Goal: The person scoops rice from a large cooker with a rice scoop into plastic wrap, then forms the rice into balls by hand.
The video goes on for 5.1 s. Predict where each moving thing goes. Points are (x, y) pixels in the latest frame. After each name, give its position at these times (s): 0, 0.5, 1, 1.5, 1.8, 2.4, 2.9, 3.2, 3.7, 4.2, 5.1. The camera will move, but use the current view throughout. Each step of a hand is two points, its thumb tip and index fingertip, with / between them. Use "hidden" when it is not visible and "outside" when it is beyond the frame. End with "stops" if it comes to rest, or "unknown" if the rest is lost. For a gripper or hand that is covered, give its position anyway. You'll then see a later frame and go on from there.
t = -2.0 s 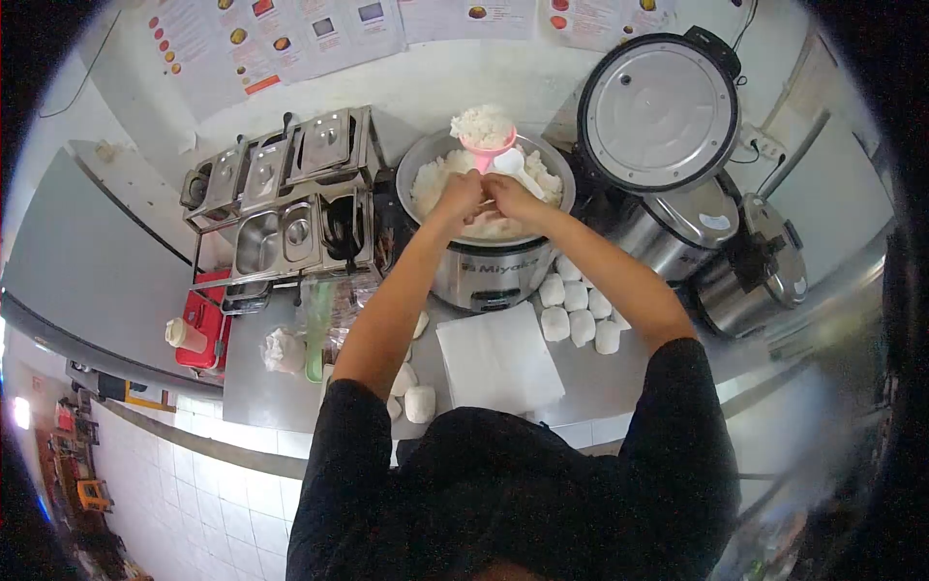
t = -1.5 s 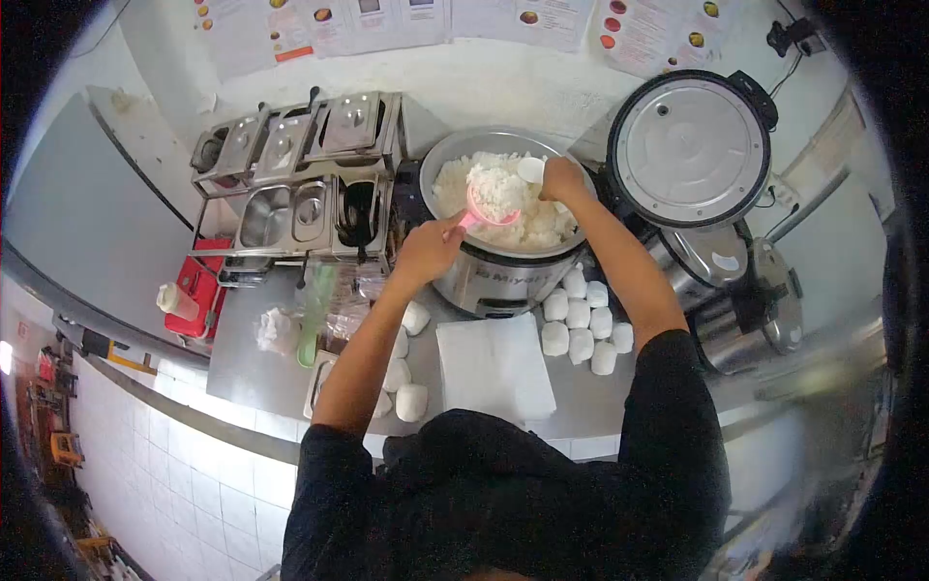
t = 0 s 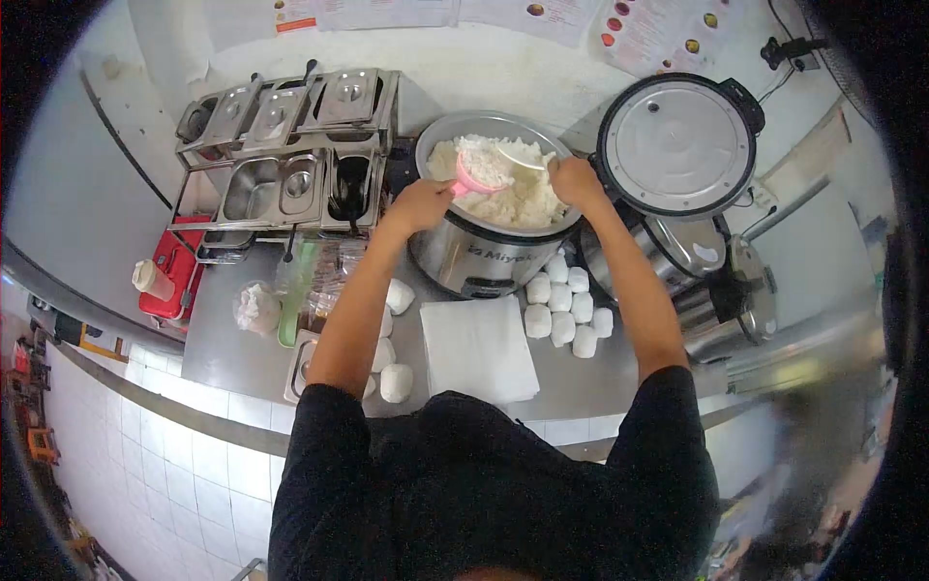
pink rice scoop: (478, 177) (471, 178) (481, 173) (504, 254) (537, 309) (596, 205) (479, 207) stops
white rice paddle: (523, 160) (495, 161) (527, 150) (512, 192) stops
left hand: (451, 190)/(455, 181) (449, 193)/(451, 182) (455, 197)/(459, 189) (487, 306)/(455, 272) (461, 359)/(448, 340) (523, 158)/(525, 114) (449, 381)/(450, 375) (467, 358)/(457, 350) (473, 372)/(467, 352) (455, 382)/(456, 366) (481, 382)/(488, 363)
right hand: (547, 155)/(555, 172) (523, 161)/(534, 174) (551, 152)/(557, 164) (494, 309)/(484, 295) (529, 340)/(532, 326) (580, 229)/(605, 208) (506, 399)/(507, 382) (501, 395)/(500, 382) (511, 373)/(512, 372) (515, 375)/(518, 368) (501, 332)/(504, 321)

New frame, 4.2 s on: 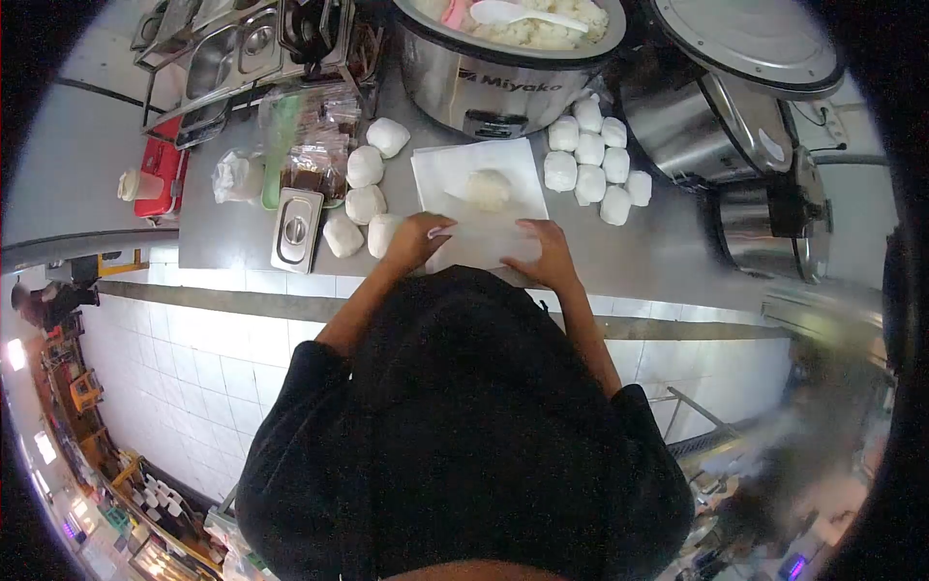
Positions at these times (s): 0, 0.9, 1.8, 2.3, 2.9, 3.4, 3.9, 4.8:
white wrap sheet: (480, 211) (472, 184) (479, 195) (477, 211) (479, 209) (477, 209) hidden hidden
white rice ball: (488, 189) (488, 189) (471, 199) (477, 211) (479, 209) (477, 209) (490, 204) (641, 211)
left hand: (449, 236)/(451, 217) (482, 238)/(492, 215) (484, 212)/(488, 194) (447, 232)/(457, 209) (452, 219)/(457, 207) (461, 205)/(455, 200) (487, 230)/(486, 188) (510, 215)/(520, 194)
right hand: (522, 234)/(526, 226) (514, 181)/(519, 168) (502, 215)/(503, 211) (512, 243)/(512, 223) (511, 203)/(521, 190) (496, 222)/(495, 223) (496, 203)/(497, 202) (630, 202)/(658, 211)

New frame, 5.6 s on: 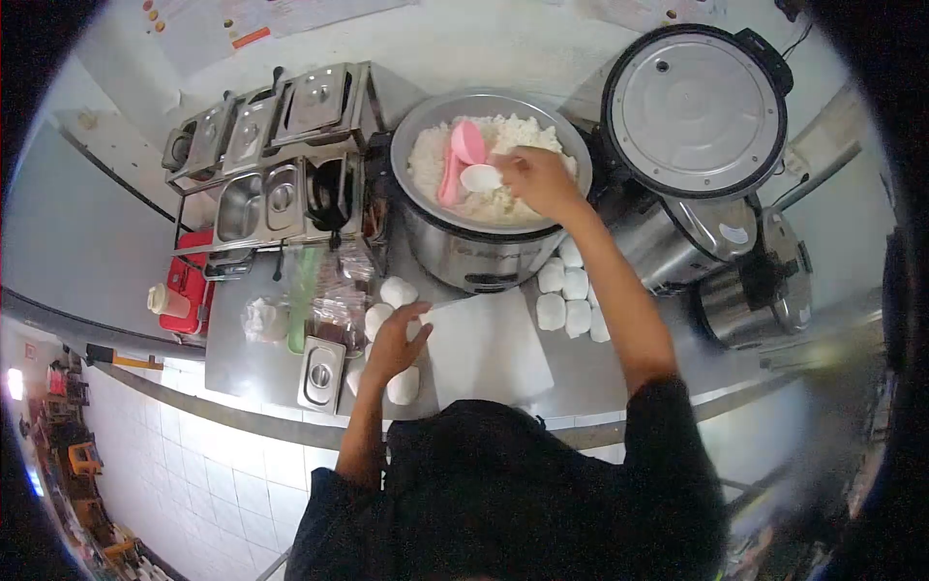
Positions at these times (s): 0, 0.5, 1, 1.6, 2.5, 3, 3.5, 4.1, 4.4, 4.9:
pink rice scoop: (463, 150) (464, 149) (498, 109) (459, 165) (531, 98) (473, 155) (454, 172) (461, 171) (455, 174) (469, 176)
white rice paddle: (486, 177) (486, 177) (486, 177) (486, 177) (486, 177) (513, 187) (486, 159) (533, 156) (476, 180) (513, 162)
left hand: (429, 328)/(428, 307) (401, 303)/(398, 278) (460, 254)/(396, 204) (462, 261)/(399, 209) (491, 190)/(468, 171) (434, 185)/(425, 173) (430, 206)/(435, 189) (424, 199)/(433, 192) stops
right hand: (500, 168)/(503, 167) (468, 169)/(488, 158) (519, 103)/(528, 96) (476, 154)/(480, 144) (533, 129)/(519, 141) (532, 175)/(539, 169) (508, 163)/(528, 172) (547, 154)/(566, 159) (497, 183)/(519, 196) (531, 157)/(546, 171)

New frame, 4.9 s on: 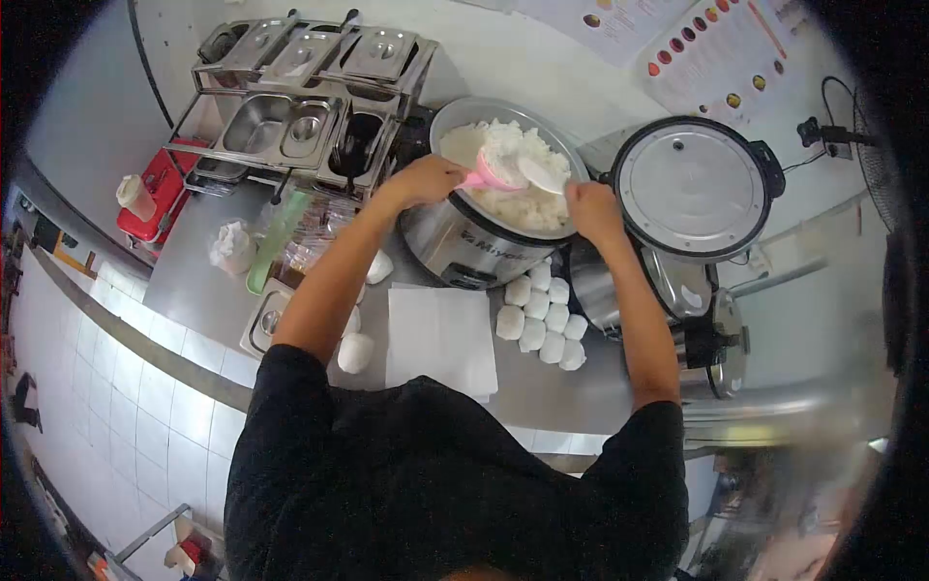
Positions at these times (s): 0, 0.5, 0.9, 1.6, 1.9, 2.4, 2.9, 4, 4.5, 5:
pink rice scoop: (493, 174) (499, 172) (484, 175) (491, 185) (497, 170) (458, 148) (478, 320) (496, 193) stops
white rice paddle: (541, 176) (541, 164) (500, 169) (497, 157) (547, 148) (560, 171) (550, 186) stops
left hand: (460, 176)/(461, 175) (463, 177)/(465, 177) (466, 182)/(465, 180) (472, 184)/(474, 180) (463, 180)/(466, 174) (431, 183)/(437, 173) (441, 361)/(431, 325) (411, 366)/(405, 364) (425, 380)/(418, 365) (397, 375)/(393, 371)
right hand: (561, 176)/(566, 192) (554, 162)/(559, 182) (526, 176)/(534, 200) (534, 161)/(543, 181) (561, 164)/(569, 180) (546, 177)/(568, 164) (478, 336)/(493, 317) (454, 375)/(457, 352) (459, 383)/(463, 377) (457, 400)/(460, 395)

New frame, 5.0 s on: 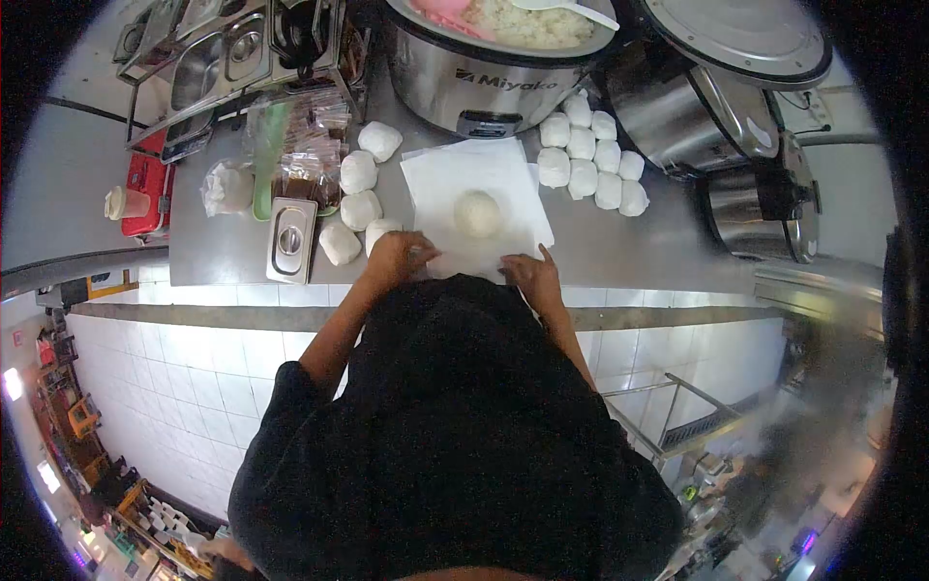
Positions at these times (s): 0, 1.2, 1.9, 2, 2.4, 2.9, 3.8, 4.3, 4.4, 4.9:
white wrap sheet: (473, 218) (478, 198) (480, 210) (479, 208) (479, 213) hidden hidden hidden hidden hidden
white rice ball: (476, 214) (477, 202) (482, 209) (481, 207) (481, 213) (493, 199) (653, 179) stops
left hand: (433, 254)/(427, 250) (485, 211)/(491, 183) (445, 217)/(456, 202) (450, 213)/(460, 198) (457, 209)/(454, 206) (497, 220)/(497, 187) (467, 240)/(463, 209) (441, 249)/(431, 215) (453, 238)/(440, 207) (415, 244)/(405, 210)
right hand: (506, 268)/(509, 262) (512, 215)/(514, 212) (505, 235)/(512, 226) (504, 225)/(514, 217) (495, 226)/(497, 222) (495, 210)/(500, 198) (642, 174)/(674, 187) (623, 187)/(651, 198) (624, 184)/(642, 193) (625, 175)/(650, 173)

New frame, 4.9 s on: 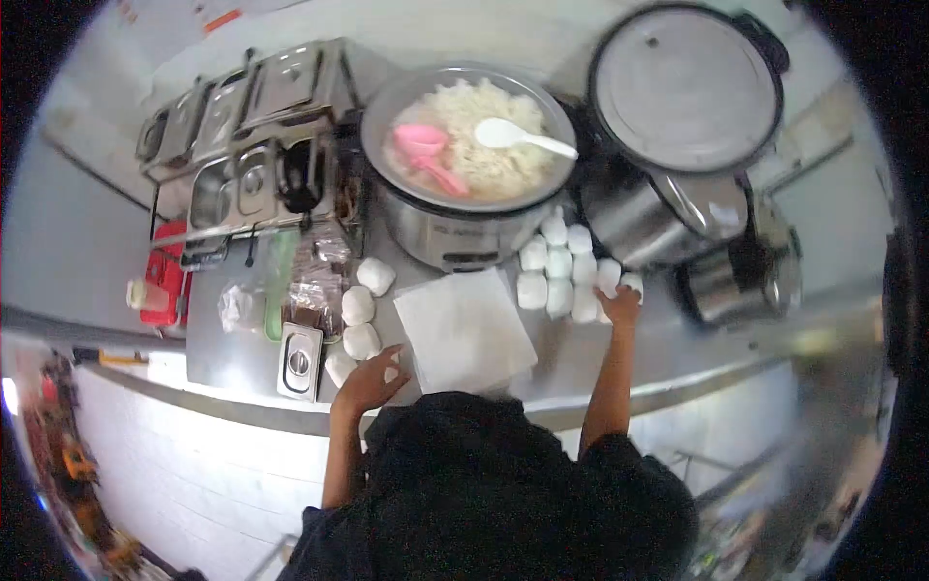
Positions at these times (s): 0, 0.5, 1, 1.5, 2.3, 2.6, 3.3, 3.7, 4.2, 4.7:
pink rice scoop: (424, 147) (418, 144) (466, 141) (479, 101) (496, 101) (489, 66) (453, 147) (435, 148) stops
white rice paddle: (515, 137) (515, 137) (515, 137) (515, 137) (515, 137) (515, 137) (496, 108) (477, 148) (514, 113) (474, 129)
left hand: (407, 378)/(398, 347) (366, 307)/(354, 272) (385, 250)/(361, 199) (448, 236)/(376, 194) (437, 188)/(421, 163) (474, 106)/(483, 119) (418, 178)/(441, 151) (418, 170)/(422, 173) stops
right hand: (601, 285)/(625, 278) (414, 170)/(426, 159) (479, 145)/(491, 126) (476, 95)/(482, 86) (496, 126)/(481, 137) (480, 98)/(467, 100) (506, 111)/(529, 123) (502, 137)/(532, 158) (527, 116)/(548, 133) (492, 140)/(520, 155)

